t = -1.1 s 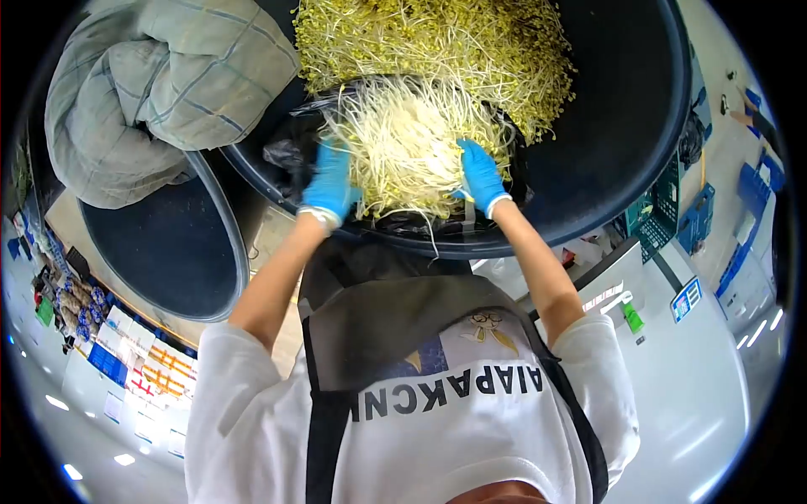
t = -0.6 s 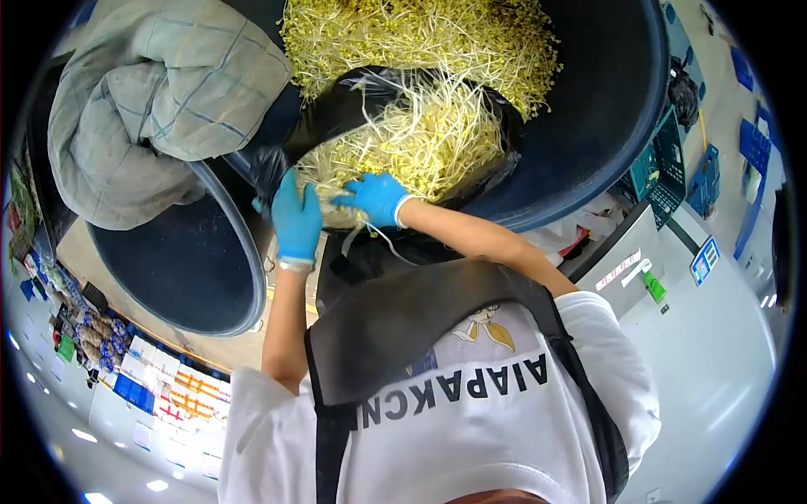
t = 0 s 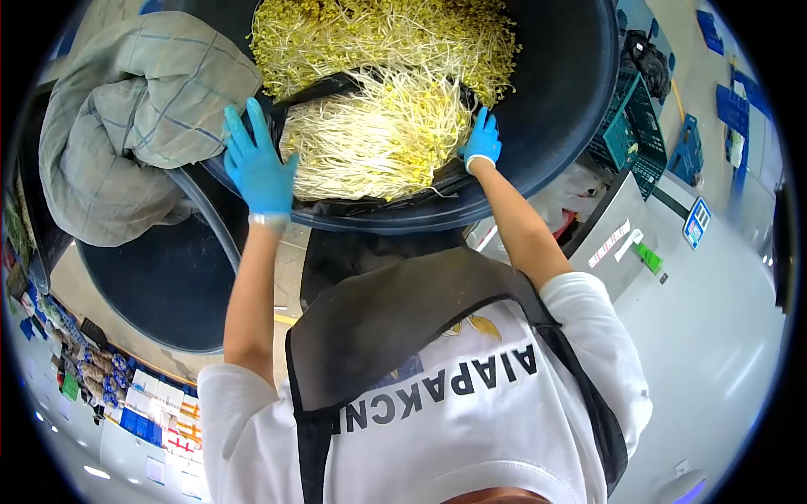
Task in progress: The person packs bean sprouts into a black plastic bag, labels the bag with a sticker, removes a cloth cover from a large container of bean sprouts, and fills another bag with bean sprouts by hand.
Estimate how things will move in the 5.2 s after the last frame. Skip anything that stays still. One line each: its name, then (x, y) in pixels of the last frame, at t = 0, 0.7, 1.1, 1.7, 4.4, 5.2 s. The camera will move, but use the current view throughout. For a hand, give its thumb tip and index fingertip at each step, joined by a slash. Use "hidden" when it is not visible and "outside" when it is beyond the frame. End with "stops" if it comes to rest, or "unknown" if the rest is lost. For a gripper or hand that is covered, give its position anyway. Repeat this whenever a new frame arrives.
black plastic bag of bean sprouts: (372, 139) (391, 164) (394, 176) (378, 127) hidden hidden
left hand: (287, 153)/(256, 107) (241, 211)/(243, 199) (131, 291)/(125, 249) (219, 205)/(252, 162) unknown
right hand: (467, 139)/(487, 108) (530, 155)/(523, 141) (641, 135)/(625, 112) (450, 80)/(491, 16) unknown

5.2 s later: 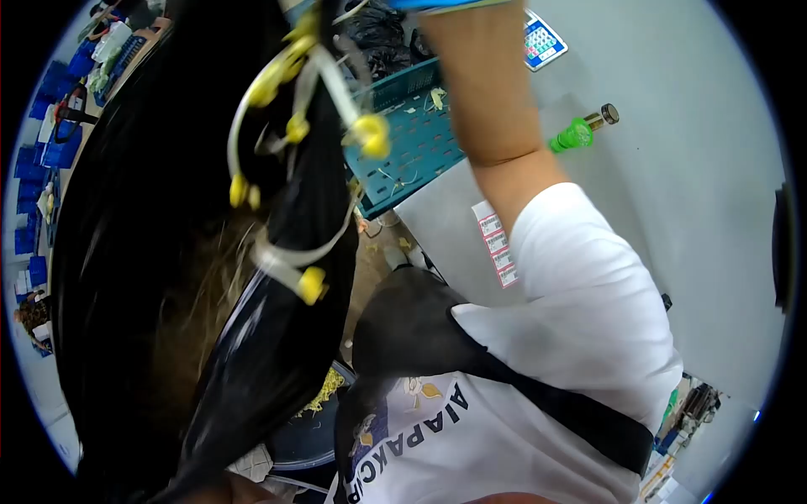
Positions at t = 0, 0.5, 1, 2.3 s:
black plastic bag of bean sprouts: hidden (348, 71) (386, 106) (379, 109)

